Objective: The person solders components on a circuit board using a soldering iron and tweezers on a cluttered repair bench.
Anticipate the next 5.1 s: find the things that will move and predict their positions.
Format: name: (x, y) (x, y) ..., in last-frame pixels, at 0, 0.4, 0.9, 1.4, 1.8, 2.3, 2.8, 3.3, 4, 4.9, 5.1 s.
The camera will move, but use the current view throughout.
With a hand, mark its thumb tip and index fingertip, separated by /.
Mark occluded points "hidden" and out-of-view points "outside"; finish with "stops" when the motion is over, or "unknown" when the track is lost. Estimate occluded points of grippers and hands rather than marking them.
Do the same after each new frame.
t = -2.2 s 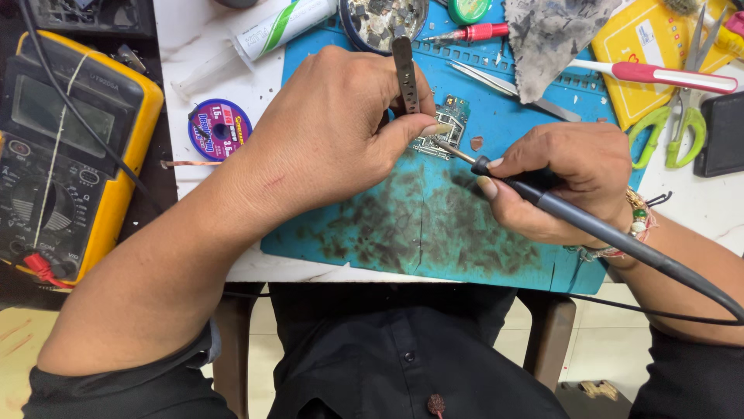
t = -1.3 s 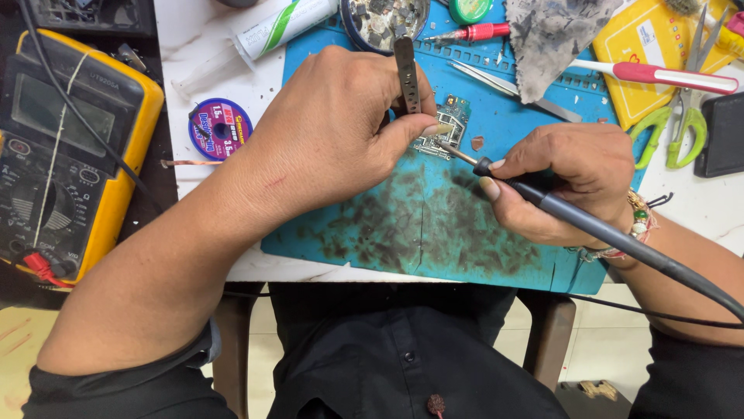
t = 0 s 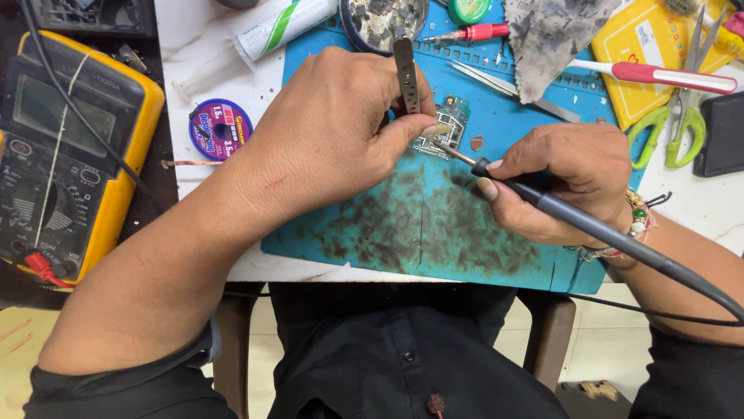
soldering iron with dark grey handle: (546, 203) (545, 204) (547, 203) (547, 202) (545, 205) (546, 205) (548, 204) (546, 174) (532, 170) (520, 169) (536, 173)
metal tweezers with perforated handle: (409, 91) (409, 91) (410, 91) (409, 91) (408, 92) (408, 93) (408, 91) (416, 63) (426, 93) (433, 95) (425, 75)
small green circuit board: (439, 130) (439, 130) (440, 131) (440, 130) (439, 130) (440, 131) (440, 130) (442, 134) (437, 156) (452, 131) (459, 128)
left hand: (430, 125)/(422, 112) (430, 122)/(423, 111) (431, 124)/(423, 111) (431, 124)/(423, 111) (429, 122)/(422, 112) (429, 123)/(422, 113) (431, 124)/(423, 111) (442, 81)/(395, 106) (433, 109)/(390, 123) (433, 119)/(390, 129) (432, 94)/(395, 108)
right hand: (486, 181)/(503, 169) (486, 186)/(503, 174) (485, 182)/(504, 169) (486, 180)/(503, 167) (486, 186)/(503, 174) (487, 183)/(504, 171) (486, 181)/(504, 171) (480, 163)/(501, 110) (462, 154)/(500, 98) (472, 154)/(493, 103) (483, 153)/(506, 106)

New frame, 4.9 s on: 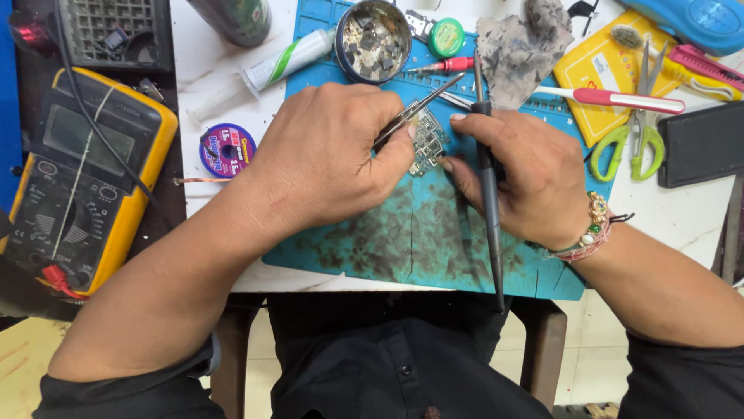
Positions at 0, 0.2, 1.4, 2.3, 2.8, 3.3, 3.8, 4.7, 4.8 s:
soldering iron with dark grey handle: (487, 177) (499, 179) (502, 250) (523, 201) (515, 183) stops
metal tweezers with perforated handle: (407, 114) (398, 98) hidden (400, 94) (400, 92) stops
small green circuit board: (423, 142) (427, 138) (414, 204) (423, 142) (420, 138) stops
left hand: (408, 133)/(373, 143) (405, 112)/(376, 125) (403, 167)/(403, 153) (418, 113)/(416, 103) (419, 110)/(409, 103) (419, 107)/(410, 99) (417, 108)/(409, 103) (418, 107)/(413, 100) (418, 106)/(412, 97)
right hand: (446, 166)/(459, 121) (455, 164)/(468, 122) (461, 229)/(464, 209) (478, 180)/(491, 167) (472, 163)/(486, 151) stops

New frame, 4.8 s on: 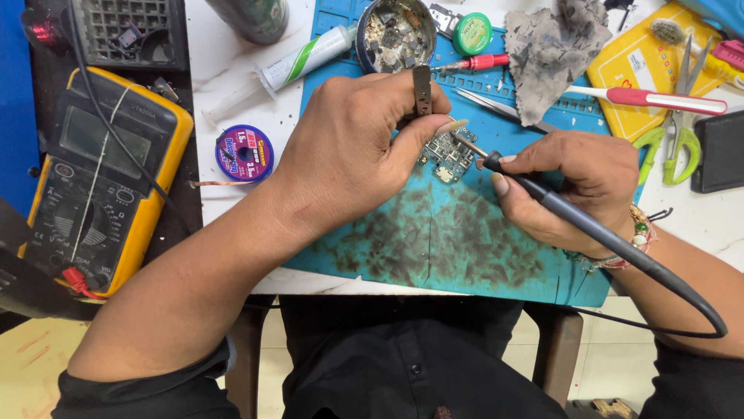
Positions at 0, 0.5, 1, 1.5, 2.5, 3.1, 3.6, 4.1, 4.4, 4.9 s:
soldering iron with dark grey handle: (551, 200) (550, 201) (550, 202) (543, 184) (562, 182) (574, 199) (572, 225) (567, 223) stops
metal tweezers with perforated handle: (423, 101) (424, 103) (423, 103) (423, 83) (413, 99) (416, 133) stops
small green circuit board: (449, 152) (449, 154) (448, 155) (452, 148) (452, 148) (452, 171) (448, 176) (447, 171) stops
left hand: (447, 120)/(441, 110) (446, 122)/(437, 112) (447, 122)/(437, 112) (456, 101)/(429, 107) (443, 120)/(412, 103) (454, 149)/(447, 128) (443, 148)/(432, 142) stops
right hand: (503, 172)/(522, 162) (500, 173)/(517, 163) (502, 175)/(517, 163) (480, 185)/(505, 124) (509, 194)/(533, 115) (520, 174)/(537, 156) (504, 201)/(524, 189) (500, 199)/(517, 187) stops

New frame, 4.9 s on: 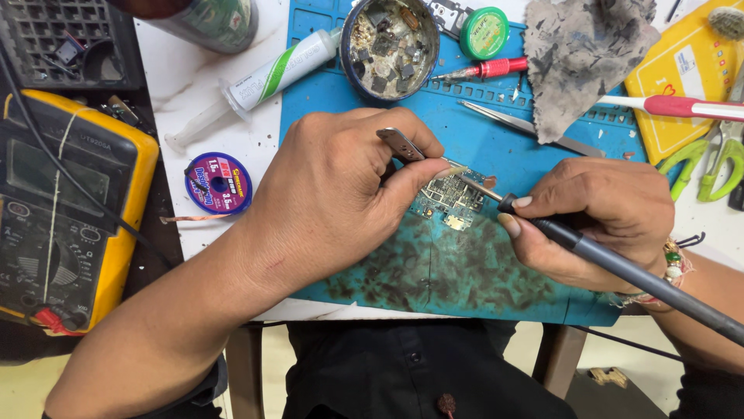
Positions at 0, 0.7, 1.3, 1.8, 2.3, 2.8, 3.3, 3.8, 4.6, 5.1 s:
soldering iron with dark grey handle: (584, 247) (582, 249) (592, 235) (543, 224) (552, 209) (539, 204) (528, 207) (555, 194) (576, 244) (560, 241)
metal tweezers with perforated handle: (407, 149) (406, 150) (405, 147) (411, 134) (404, 122) (375, 107) (392, 115) (402, 133) stops
small green circuit board: (450, 197) (450, 198) (453, 198) (449, 188) (451, 186) (451, 186) (450, 163) (454, 183) (452, 162) (448, 156)
left hand: (446, 167)/(428, 159) (444, 168)/(426, 160) (446, 162)/(425, 157) (448, 149)/(414, 158) (447, 140)/(418, 155) (424, 95)/(431, 53) (433, 116)/(439, 81) (444, 139)/(436, 132) (422, 151)/(426, 145) (428, 147)/(429, 142)
right hand: (508, 218)/(529, 205) (505, 220)/(526, 207) (505, 205)/(518, 176) (478, 207)/(505, 155) (485, 184)/(528, 130) (485, 174)/(505, 125) (484, 179)/(488, 140) (500, 161)/(521, 116) (510, 211)/(532, 189) (493, 219)/(506, 197)

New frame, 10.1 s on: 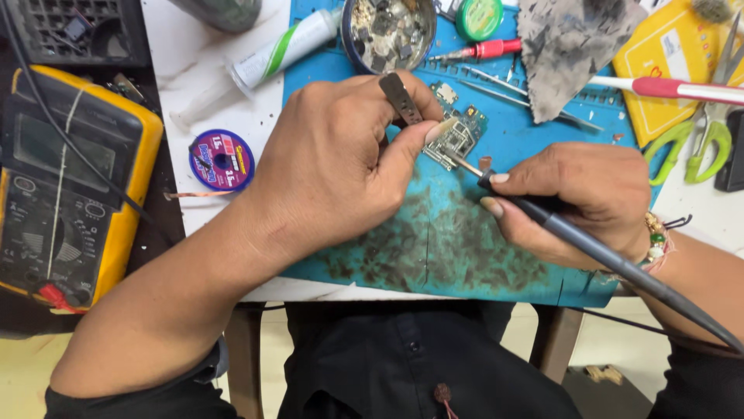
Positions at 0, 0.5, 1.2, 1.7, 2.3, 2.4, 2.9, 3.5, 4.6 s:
soldering iron with dark grey handle: (555, 223) (552, 226) (552, 225) (553, 226) (567, 218) (570, 217) (551, 204) (544, 212) (551, 204)
metal tweezers with perforated handle: (406, 108) (408, 112) (407, 112) (407, 112) (407, 104) (400, 97) (399, 102) (407, 80) (392, 91)
small green circuit board: (453, 134) (454, 134) (453, 134) (454, 134) (453, 135) (446, 135) (446, 135) (446, 135) (442, 152)
round tin of scrap chips: (388, 29) (388, 29) (388, 29) (388, 29) (388, 29) (388, 29) (389, 31) (390, 13) (390, 13)
left hand: (433, 125)/(429, 116) (427, 130)/(427, 122) (432, 126)/(433, 122) (427, 130)/(430, 122) (437, 120)/(429, 112) (434, 107)/(422, 106) (416, 114)/(369, 117) (429, 191)/(387, 130) (422, 196)/(417, 126)
right hand: (492, 205)/(503, 185) (491, 204)/(498, 183) (492, 204)/(499, 183) (490, 205)/(499, 184) (502, 192)/(524, 171) (506, 188)/(526, 169) (488, 183)/(500, 133) (481, 192)/(501, 143) (494, 174)/(511, 135)

